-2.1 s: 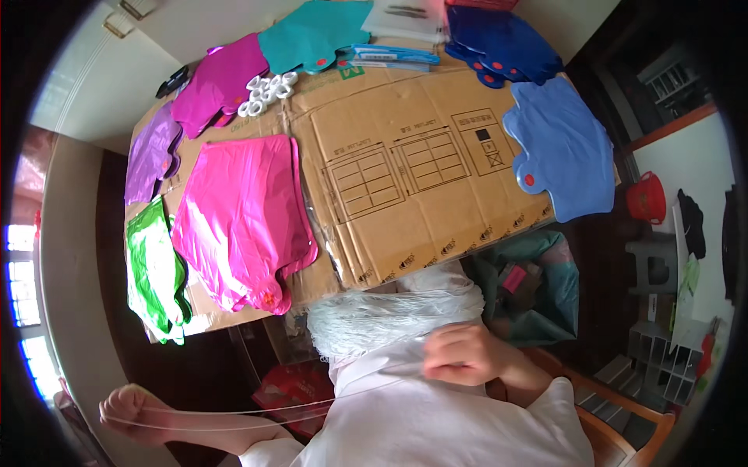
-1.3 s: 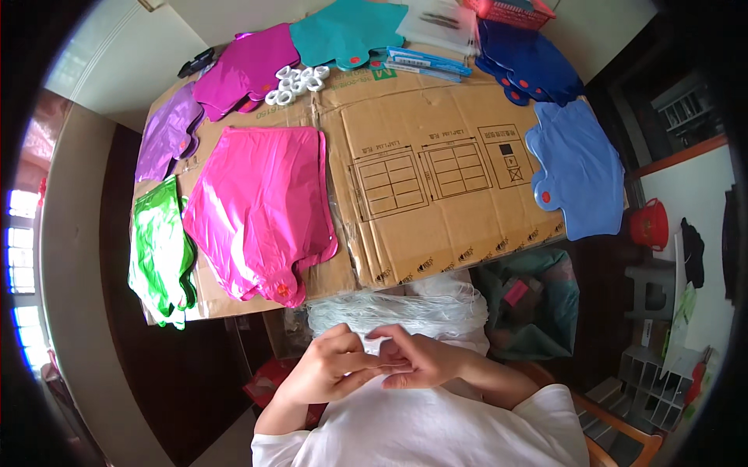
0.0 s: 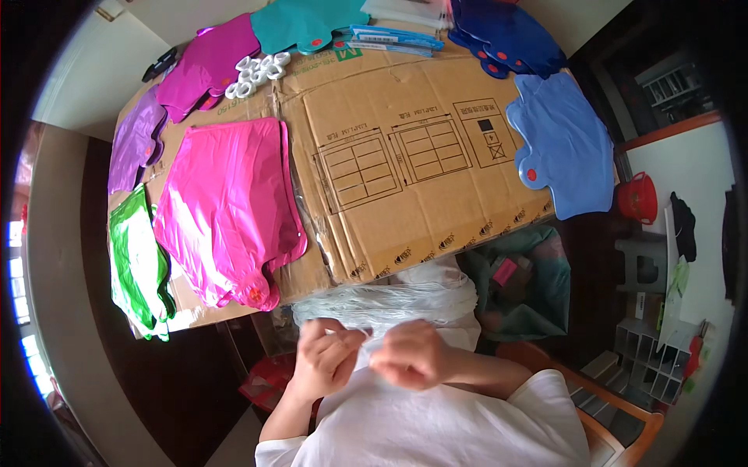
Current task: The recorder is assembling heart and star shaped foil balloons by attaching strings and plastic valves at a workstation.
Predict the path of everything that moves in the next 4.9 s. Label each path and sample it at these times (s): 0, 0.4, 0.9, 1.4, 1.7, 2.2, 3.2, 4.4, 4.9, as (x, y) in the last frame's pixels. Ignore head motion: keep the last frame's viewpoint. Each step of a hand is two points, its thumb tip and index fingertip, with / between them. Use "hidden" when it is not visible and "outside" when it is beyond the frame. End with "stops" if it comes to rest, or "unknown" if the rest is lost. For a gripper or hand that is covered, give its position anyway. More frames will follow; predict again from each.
white ribbon strand: (366, 336) (370, 352) (355, 331) (344, 379) (341, 374) (286, 357) (299, 351) (166, 406) (307, 330)
left hand: (350, 345)/(366, 332) (361, 358)/(372, 345) (344, 348)/(356, 336) (339, 388)/(344, 383) (337, 377)/(340, 374) (278, 364)/(291, 362) (297, 358)/(296, 355) unknown
right hand: (379, 365)/(380, 364) (382, 324)/(379, 323) (378, 368)/(375, 371) (374, 350)/(375, 351) (356, 361)/(359, 357) (318, 352)/(318, 347) (308, 348)/(306, 343) (306, 322)/(297, 324) (320, 327)/(313, 328)

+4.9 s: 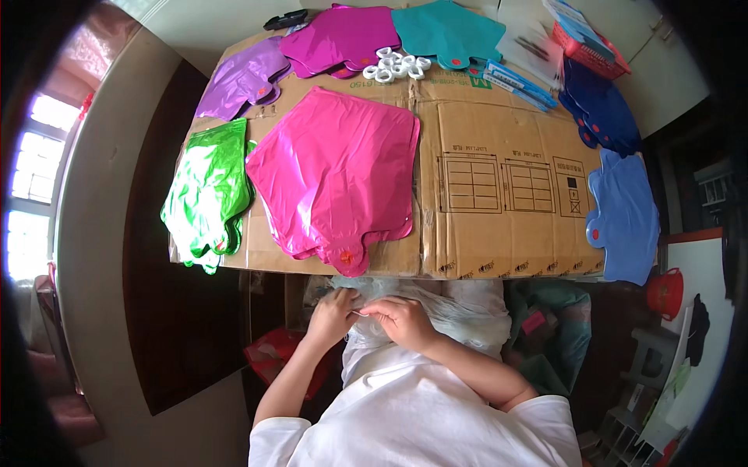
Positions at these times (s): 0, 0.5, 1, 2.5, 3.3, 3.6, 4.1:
white ribbon strand: (356, 312) (453, 343) (550, 342) (391, 310) (399, 304) (400, 309) (395, 336)
left hand: (354, 313)/(352, 294) (278, 267)/(272, 258) (257, 274)/(251, 271) (387, 318)/(397, 312) (389, 314)/(400, 307) (390, 320)/(400, 315) (395, 340)/(403, 338)
right hand: (374, 312)/(367, 310) (529, 355)/(528, 357) (642, 335)/(641, 330) (398, 325)/(400, 320) (409, 330)/(409, 325) (410, 335)/(411, 332) (414, 334)/(413, 332)

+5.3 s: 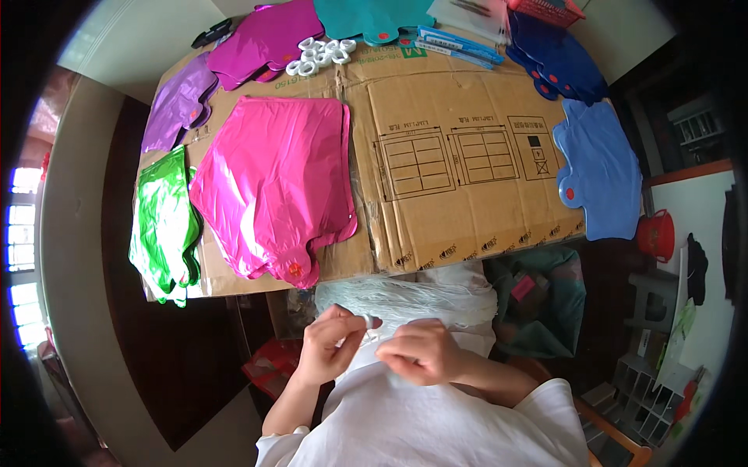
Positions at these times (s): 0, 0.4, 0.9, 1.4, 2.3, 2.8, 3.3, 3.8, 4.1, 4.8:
white ribbon strand: (369, 325) (379, 353) (389, 353) (377, 322) (371, 314) (390, 324) (371, 310) (373, 307) (374, 310) (382, 329)
left hand: (361, 338)/(368, 335) (369, 352)/(378, 347) (372, 347)/(383, 343) (370, 330)/(380, 321) (368, 331)/(379, 316) (386, 335)/(389, 324) (368, 323)/(376, 316) (371, 321)/(377, 303) (379, 322)/(383, 309) (379, 332)/(386, 330)
right hand: (385, 348)/(384, 346) (387, 337)/(383, 336) (394, 336)/(390, 334) (397, 343)/(392, 342) (390, 327)/(387, 324) (388, 331)/(402, 322) (385, 319)/(381, 312) (396, 326)/(383, 317) (400, 318)/(391, 305) (392, 336)/(383, 323)

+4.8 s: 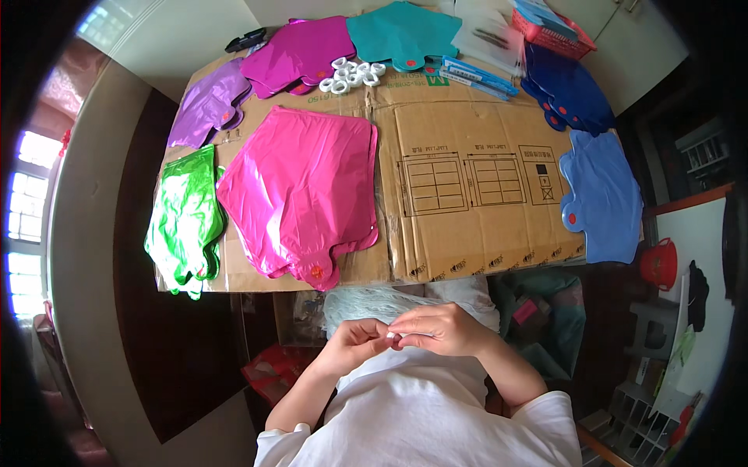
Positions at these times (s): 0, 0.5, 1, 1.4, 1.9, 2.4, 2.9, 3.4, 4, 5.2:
white ribbon strand: (392, 335) (392, 337) (392, 320) (370, 106) (361, 93) (354, 90) stops
white ribbon strand: hidden hidden hidden hidden hidden hidden hidden hidden (329, 345) (392, 353)
left hand: (389, 339)/(395, 337) (389, 344)/(379, 328) (381, 325)/(361, 312) (359, 329)/(348, 327) (356, 333)/(350, 329) (365, 320)/(364, 306) (368, 307)/(358, 288) (354, 306)/(346, 285) (203, 344)/(219, 361) (255, 347)/(264, 356)
right hand: (401, 342)/(394, 329) (399, 338)/(401, 332) (407, 319)/(408, 313) (377, 104)/(377, 109) (365, 85)/(374, 88) (424, 326)/(409, 314) (443, 296)/(442, 292) (441, 308)/(439, 304) (428, 345)/(427, 338) (496, 349)/(498, 347)

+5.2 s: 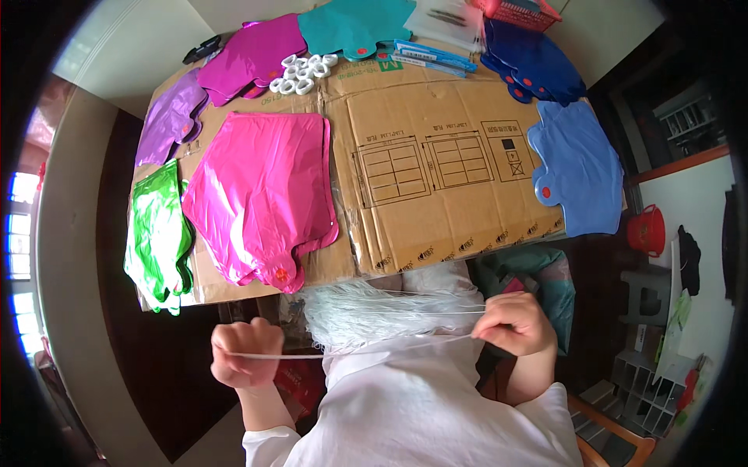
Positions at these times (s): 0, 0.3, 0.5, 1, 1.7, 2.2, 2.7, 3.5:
white ribbon strand: (362, 351) (355, 348) (367, 344) (374, 357) (361, 326) (355, 329) (369, 339) (380, 350)
left hand: (226, 358)/(238, 366) (179, 340)/(194, 356) (194, 334)/(207, 349) (368, 359)/(373, 355) (357, 333)/(358, 323) (332, 328)/(335, 323) (366, 345)/(371, 337) (358, 353)/(369, 348)
right hand: (476, 337)/(478, 334) (512, 324)/(512, 324) (539, 321)/(539, 319) (417, 353)/(407, 313) (370, 344)/(373, 341) (387, 334)/(389, 334) (379, 343)/(379, 341) (388, 349)/(390, 348)

